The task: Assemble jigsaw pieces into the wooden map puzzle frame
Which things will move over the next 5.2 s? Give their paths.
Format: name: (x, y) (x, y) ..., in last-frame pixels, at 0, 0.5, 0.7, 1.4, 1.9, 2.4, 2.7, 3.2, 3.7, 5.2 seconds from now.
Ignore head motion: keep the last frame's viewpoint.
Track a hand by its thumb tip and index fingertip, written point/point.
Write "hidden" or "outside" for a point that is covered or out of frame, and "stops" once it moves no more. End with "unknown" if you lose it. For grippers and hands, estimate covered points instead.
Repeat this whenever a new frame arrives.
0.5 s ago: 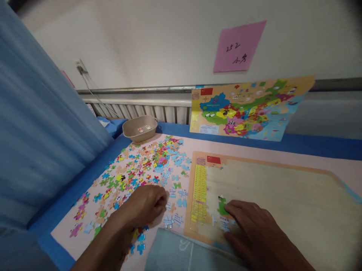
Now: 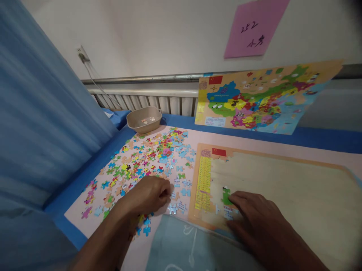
left hand: (162, 196)/(163, 199) (160, 199)/(165, 203) (159, 198)/(164, 202) (167, 207)/(167, 207) (163, 207)/(164, 207) (160, 193)/(159, 197) (158, 192)/(157, 195) (159, 192)/(158, 196) (158, 191)/(160, 195) (153, 169)/(156, 172)
right hand: (233, 215)/(227, 200) (233, 215)/(228, 199) (232, 216)/(227, 200) (237, 222)/(227, 201) (237, 223)/(227, 203) (241, 223)/(228, 202) (239, 218)/(229, 201) (236, 218)/(228, 201) stops

